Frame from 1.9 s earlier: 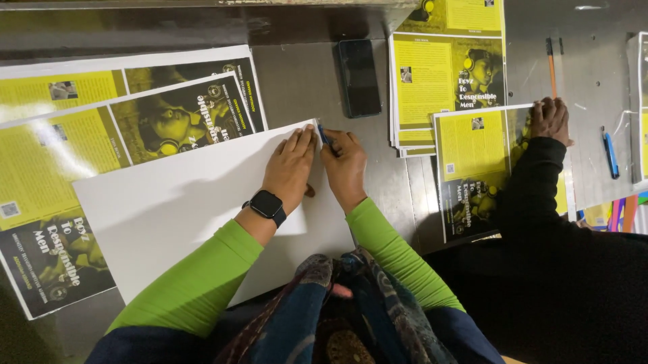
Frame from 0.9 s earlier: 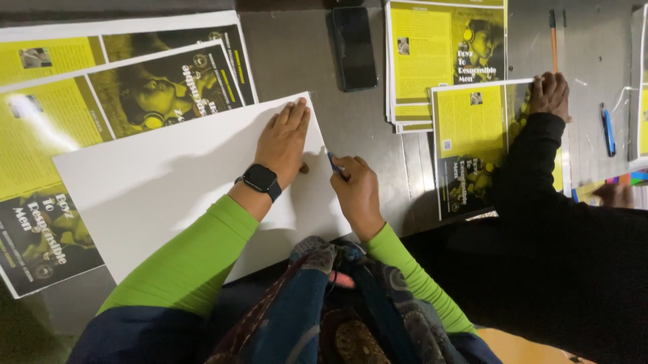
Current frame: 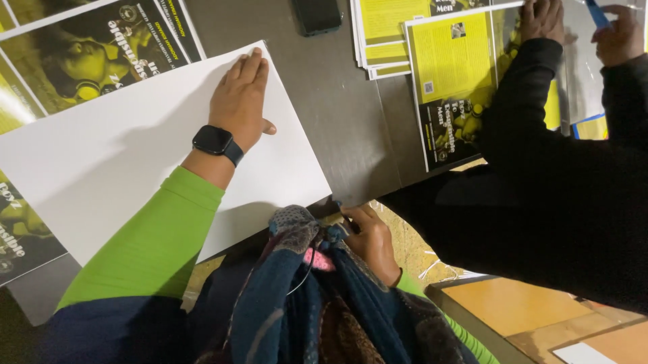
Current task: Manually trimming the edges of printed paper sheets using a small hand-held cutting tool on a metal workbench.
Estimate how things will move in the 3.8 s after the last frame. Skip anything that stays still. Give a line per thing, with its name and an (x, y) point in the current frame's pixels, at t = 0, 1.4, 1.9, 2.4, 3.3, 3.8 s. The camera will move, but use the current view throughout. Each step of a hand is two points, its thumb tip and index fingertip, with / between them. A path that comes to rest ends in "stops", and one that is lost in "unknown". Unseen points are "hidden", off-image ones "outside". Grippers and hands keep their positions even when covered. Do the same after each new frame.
small blue cutter: (348, 219) (337, 168) hidden hidden (334, 164) (334, 191)
yellow printed sheet with white back: (164, 154) (170, 167) (140, 61) (209, 100) (192, 90) (194, 98)
left hand: (271, 132)/(262, 61) (269, 68)/(266, 68) (311, 136)/(306, 147) (324, 163)/(332, 154) (287, 165)/(303, 141) (311, 184)/(308, 135)
right hand: (342, 224)/(341, 208) (317, 178)/(322, 175) (400, 241)/(397, 235) (404, 256)/(406, 235) (330, 171)/(328, 152) (328, 192)/(325, 178)

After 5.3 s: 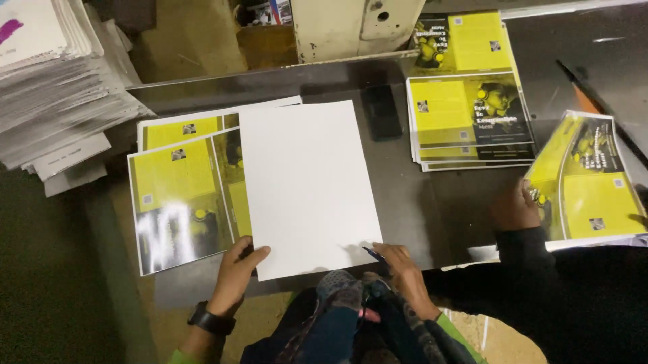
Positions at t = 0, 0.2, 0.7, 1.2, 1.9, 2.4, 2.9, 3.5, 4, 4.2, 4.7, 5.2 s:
small blue cutter: (376, 256) (365, 254) hidden hidden (439, 193) (421, 198) (403, 204) (418, 213) (414, 199) (381, 176) (361, 150) (361, 152)
yellow printed sheet with white back: (307, 185) (315, 183) (399, 140) (383, 189) (459, 101) (475, 78) (462, 83) stops
yellow printed sheet with white back: (219, 192) (219, 192) (219, 192) (219, 192) (219, 191) (224, 188) (241, 194) (244, 214) (262, 210) stops
left hand: (268, 247)/(266, 248) (286, 226)/(287, 211) (321, 202)/(324, 194) (344, 202)/(336, 182) (292, 227)/(288, 200) (278, 236)/(278, 218) (288, 227)/(290, 232) (274, 213)/(300, 199) (318, 149)/(332, 136) (325, 152)/(343, 142) (326, 158)/(344, 142) (325, 159)/(344, 141)
right hand: (369, 274)/(371, 247) (368, 256)/(366, 235) (444, 223)/(455, 213) (420, 260)/(428, 268) (444, 174)/(450, 172) (473, 155)/(471, 151) (388, 198)/(388, 200) (420, 226)/(415, 212) (412, 207)/(417, 194) (376, 183)/(379, 168) (360, 158)/(358, 144) (361, 158)/(358, 148)

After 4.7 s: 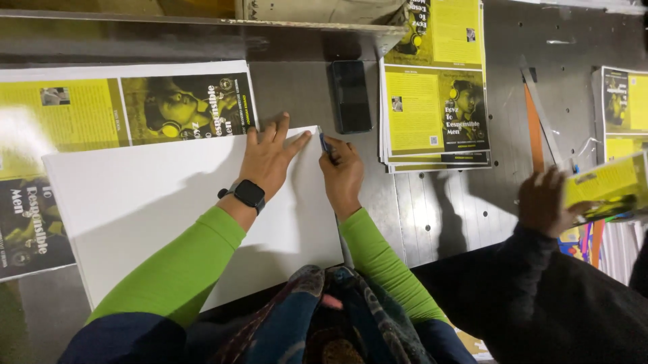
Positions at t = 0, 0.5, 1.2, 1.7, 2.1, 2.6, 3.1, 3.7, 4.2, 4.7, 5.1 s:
small blue cutter: (327, 147) (327, 149) (340, 216) (351, 238) (336, 195) (333, 194) (334, 198) (334, 195) (335, 198) (339, 216) (343, 236)
yellow printed sheet with white back: (200, 217) (199, 218) (196, 217) (200, 215) (194, 222) (188, 222) (189, 223) (190, 223) (191, 223) (193, 218) (197, 216)
left hand: (284, 155)/(307, 135) (283, 156)/(307, 135) (312, 187)/(308, 131) stops
right hand: (325, 156)/(324, 140) (326, 157)/(323, 144) (344, 227)/(339, 210) (351, 246)/(352, 230) (336, 204)/(335, 187) (334, 203)/(332, 185) (334, 208)/(333, 189) (335, 205)/(331, 186) (334, 206)/(332, 189) (340, 226)/(336, 208) (346, 244)/(342, 228)

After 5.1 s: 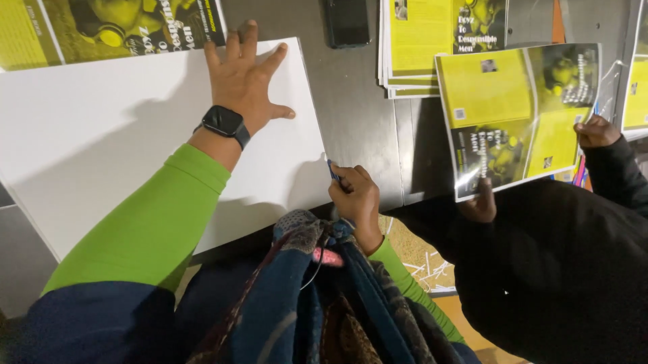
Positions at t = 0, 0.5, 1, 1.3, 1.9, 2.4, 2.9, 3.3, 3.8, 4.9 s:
small blue cutter: (335, 174) (342, 203) (350, 230) (365, 160) (349, 132) (388, 217) (387, 215) (387, 212) (387, 209) (287, 41)
yellow printed sheet with white back: (157, 147) (166, 140) (163, 141) (181, 169) (164, 170) (188, 121) outside outside (165, 148) (170, 131)
left hand: (293, 118)/(282, 46) (292, 118)/(282, 46) (290, 116)/(280, 43) (285, 78)/(288, 55) (266, 48)/(265, 48) outside unknown
right hand: (338, 183)/(334, 165) (341, 209)/(338, 192) (344, 233)/(348, 217) (357, 163)/(361, 153) (317, 138)/(325, 136) (371, 218)/(369, 213) (385, 247)/(397, 215) (387, 234)/(390, 213) (380, 212)/(382, 193) (286, 56)/(285, 36)

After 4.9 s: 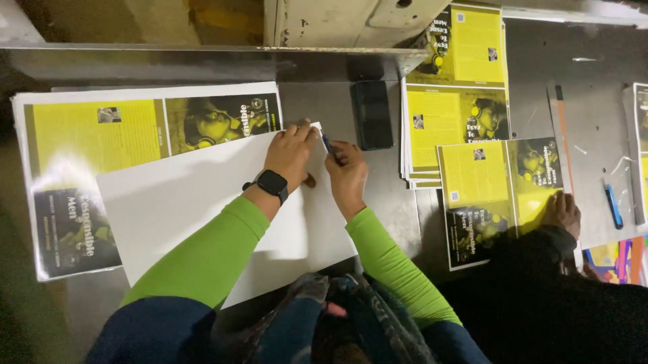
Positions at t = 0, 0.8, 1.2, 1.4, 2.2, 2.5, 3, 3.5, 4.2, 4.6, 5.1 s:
small blue cutter: (330, 148) (334, 148) (341, 179) (346, 198) (368, 261) (372, 275) (388, 214) (390, 228) (420, 280) (434, 305) (381, 265)
yellow printed sheet with white back: (231, 212) (231, 214) (226, 216) (222, 212) (217, 204) (219, 200) (233, 231) (239, 223) (272, 193) (219, 193) (244, 268)
left hand: (301, 175)/(314, 133) (305, 158)/(314, 134) (309, 169)/(314, 130) (322, 188)/(314, 130) (328, 192)/(312, 125) (328, 193)/(312, 125) (327, 160)/(323, 153) (324, 138)/(320, 141) (243, 76)/(246, 83) (75, 136)/(113, 143) outside
right hand: (328, 158)/(329, 145) (334, 157)/(332, 146) (346, 189)/(341, 178) (351, 209)/(347, 198) (369, 267)/(364, 253) (373, 284)/(369, 269) (363, 216)/(374, 209) (360, 224)/(367, 222) (424, 340)/(423, 325) (411, 301)/(407, 283) (346, 277)/(344, 252)

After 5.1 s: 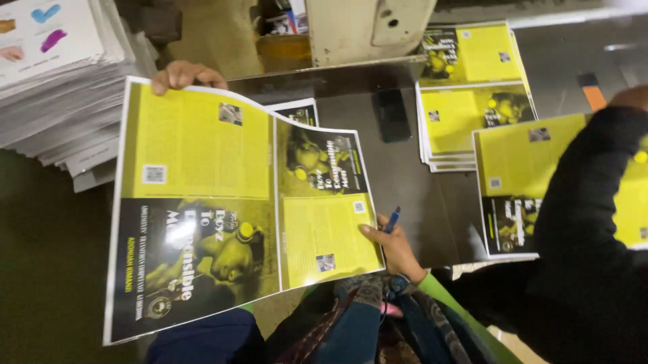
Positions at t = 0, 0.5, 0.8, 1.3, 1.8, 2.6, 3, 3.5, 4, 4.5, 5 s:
small blue cutter: (392, 220) (435, 224) (486, 200) (477, 232) (474, 238) (474, 240) (475, 237) (474, 238) (470, 242) (460, 242) (446, 229)
yellow printed sheet with white back: (275, 202) (339, 179) (373, 144) (388, 112) (475, 105) (471, 87) stops
yellow printed sheet with white back: (294, 113) (294, 113) (294, 113) (294, 113) (294, 113) (294, 113) (294, 113) (226, 146) (171, 120) (249, 159) (297, 173)
left hand: (127, 89)/(148, 74) (171, 98)/(247, 93) (275, 102)/(262, 113) (301, 156)/(302, 144) (444, 178)/(440, 162) (444, 173)/(439, 178) (303, 213)/(294, 179) (284, 202)/(284, 200) (206, 152)/(205, 144) (322, 131)/(329, 118) (342, 147)/(347, 136)
right hand: (359, 226)/(361, 214) (408, 221)/(409, 212) (454, 195)/(459, 189) (467, 223)/(467, 221) (455, 229)/(452, 224) (452, 234)/(450, 226) (450, 235)/(448, 227) (448, 234)/(448, 226) (445, 237)/(448, 231) (444, 242)/(448, 227) (436, 228)/(438, 221)

